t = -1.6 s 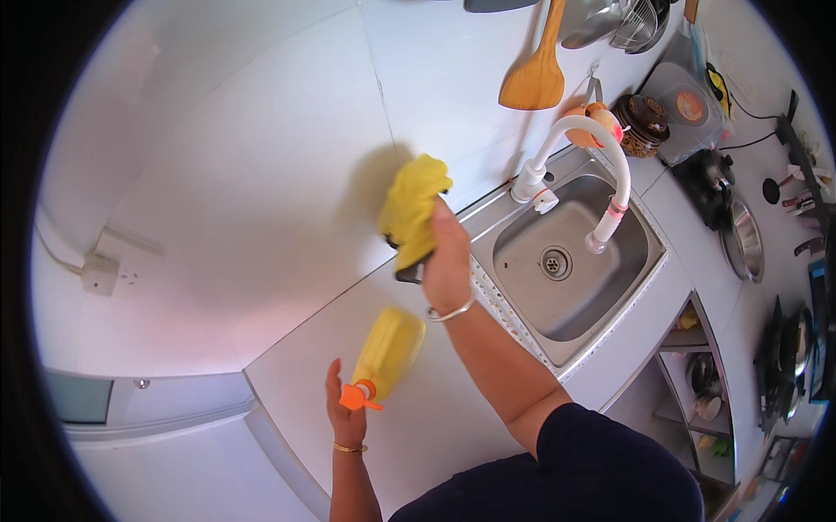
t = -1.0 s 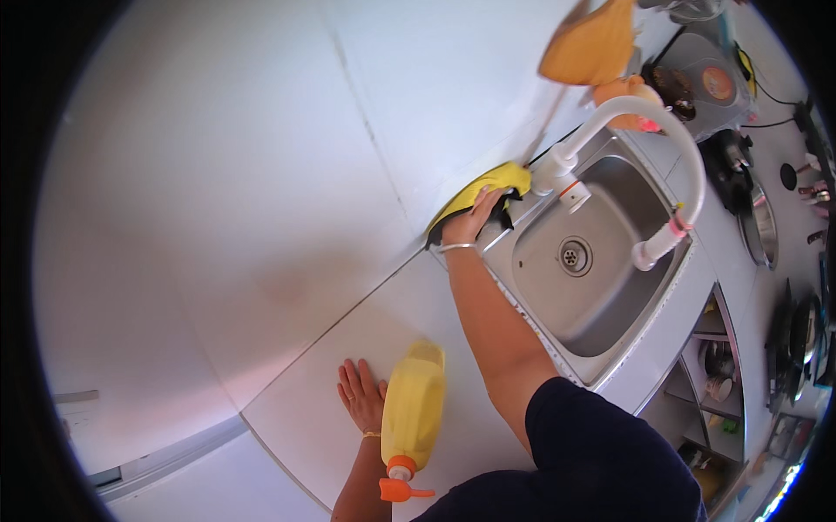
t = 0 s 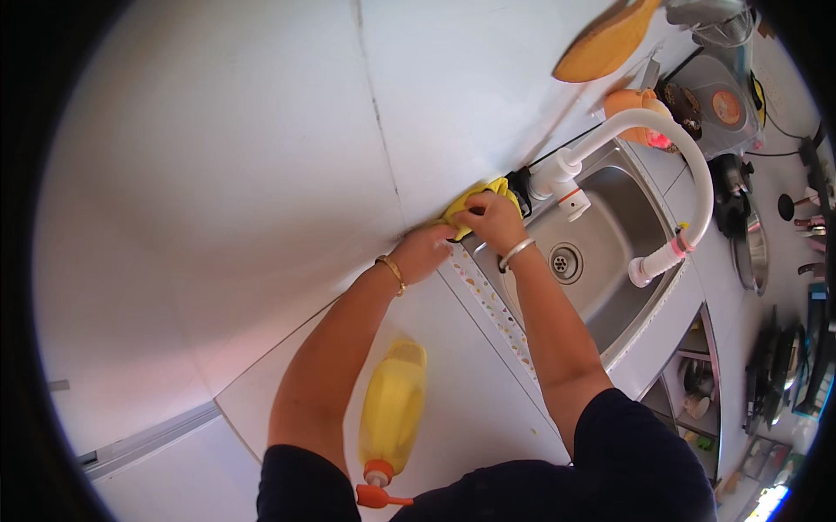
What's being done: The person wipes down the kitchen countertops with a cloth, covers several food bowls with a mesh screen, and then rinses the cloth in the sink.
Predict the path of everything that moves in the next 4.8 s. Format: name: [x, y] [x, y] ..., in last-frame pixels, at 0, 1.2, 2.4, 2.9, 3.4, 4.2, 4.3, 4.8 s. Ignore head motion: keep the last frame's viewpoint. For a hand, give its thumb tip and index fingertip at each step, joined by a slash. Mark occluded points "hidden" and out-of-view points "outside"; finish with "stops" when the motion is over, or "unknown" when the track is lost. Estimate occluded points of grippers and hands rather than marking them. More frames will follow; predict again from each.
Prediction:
yellow and black cleaning cloth: [481, 204] [366, 303] [294, 351] [206, 402] [357, 283] [492, 205] [455, 230] [502, 203]
left hand: [449, 256]/[457, 238] [344, 306]/[347, 294] [308, 346]/[302, 345] [211, 388]/[212, 381] [352, 297]/[351, 288] [474, 207]/[473, 204] [419, 244]/[425, 237] [361, 389]/[372, 364]
right hand: [454, 219]/[462, 214] [367, 281]/[349, 279] [303, 353]/[275, 344] [219, 406]/[194, 400] [369, 269]/[339, 260] [446, 202]/[460, 190] [419, 232]/[443, 216] [499, 192]/[516, 164]

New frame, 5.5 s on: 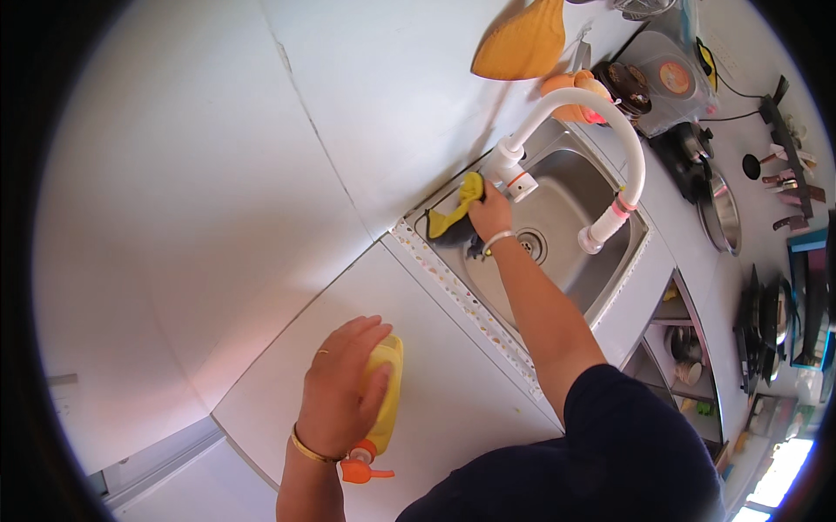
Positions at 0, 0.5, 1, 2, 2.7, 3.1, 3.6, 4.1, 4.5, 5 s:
yellow and black cleaning cloth: [458, 215] [489, 297] [549, 314] [490, 147] [594, 216] [557, 137] [620, 193] [572, 136] [644, 223] [560, 370]
yellow dish soap pump bottle: [381, 395] [381, 395] [390, 369] [468, 181] stops
left hand: [379, 367]/[383, 333] [375, 378]/[364, 317] [376, 367]/[356, 335] [512, 225]/[505, 201] [555, 266]/[551, 251] [562, 242]/[559, 227] [586, 290]/[579, 288] [590, 287]/[584, 283] [589, 275]/[581, 271] [556, 397]/[554, 384]
right hand: [471, 194]/[476, 175] [495, 281]/[485, 278] [569, 305]/[563, 291] [508, 168]/[494, 157] [588, 189]/[578, 188] [558, 135]/[559, 118] [617, 199]/[617, 182] [561, 129]/[557, 115] [637, 227]/[638, 211] [550, 400]/[542, 383]

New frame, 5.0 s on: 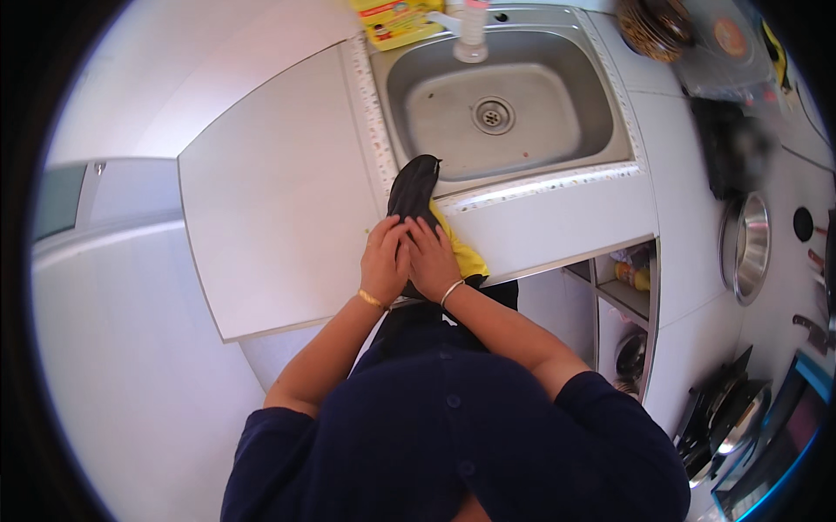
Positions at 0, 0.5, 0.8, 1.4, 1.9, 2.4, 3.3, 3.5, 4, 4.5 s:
yellow and black cleaning cloth: [428, 224] [377, 272] [391, 170] [335, 171] [246, 124] [241, 312] [569, 165] [540, 215] [408, 239] [532, 298]
left hand: [402, 245]/[405, 226] [330, 285]/[319, 274] [385, 190]/[371, 173] [378, 190]/[366, 167] [248, 133]/[252, 122] [254, 326]/[244, 315] [517, 162]/[518, 106] [507, 144]/[506, 118] [441, 196]/[427, 138] [381, 283]/[404, 267]
right hand: [409, 257]/[405, 229] [365, 298]/[348, 290] [395, 189]/[390, 180] [385, 192]/[376, 164] [249, 141]/[248, 113] [251, 320]/[237, 310] [609, 92]/[572, 79] [598, 105]/[578, 92] [557, 156]/[550, 143] [648, 305]/[648, 291]

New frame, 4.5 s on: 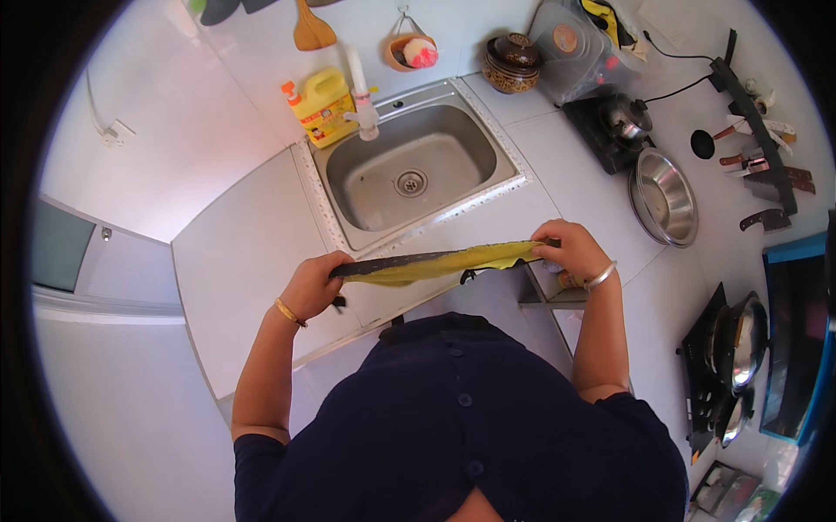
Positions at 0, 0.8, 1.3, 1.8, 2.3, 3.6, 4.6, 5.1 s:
yellow and black cleaning cloth: [438, 265] [370, 430] outside outside outside outside stops
left hand: [335, 280]/[349, 267] [383, 498]/[380, 491] outside outside outside outside outside outside
right hand: [536, 248]/[533, 239] [359, 411]/[353, 409] outside outside outside outside outside outside

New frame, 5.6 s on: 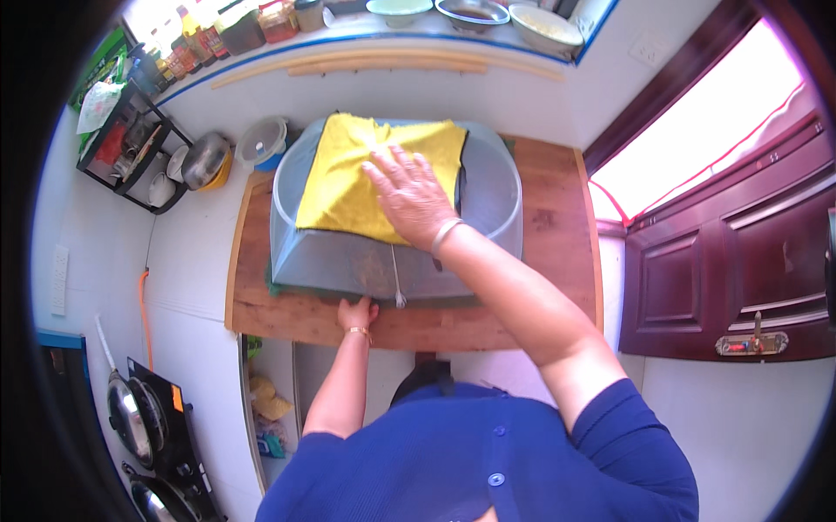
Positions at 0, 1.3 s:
left hand: [367, 293]/[358, 298] [402, 301]/[400, 310]
right hand: [388, 198]/[376, 167] [573, 300]/[583, 271]

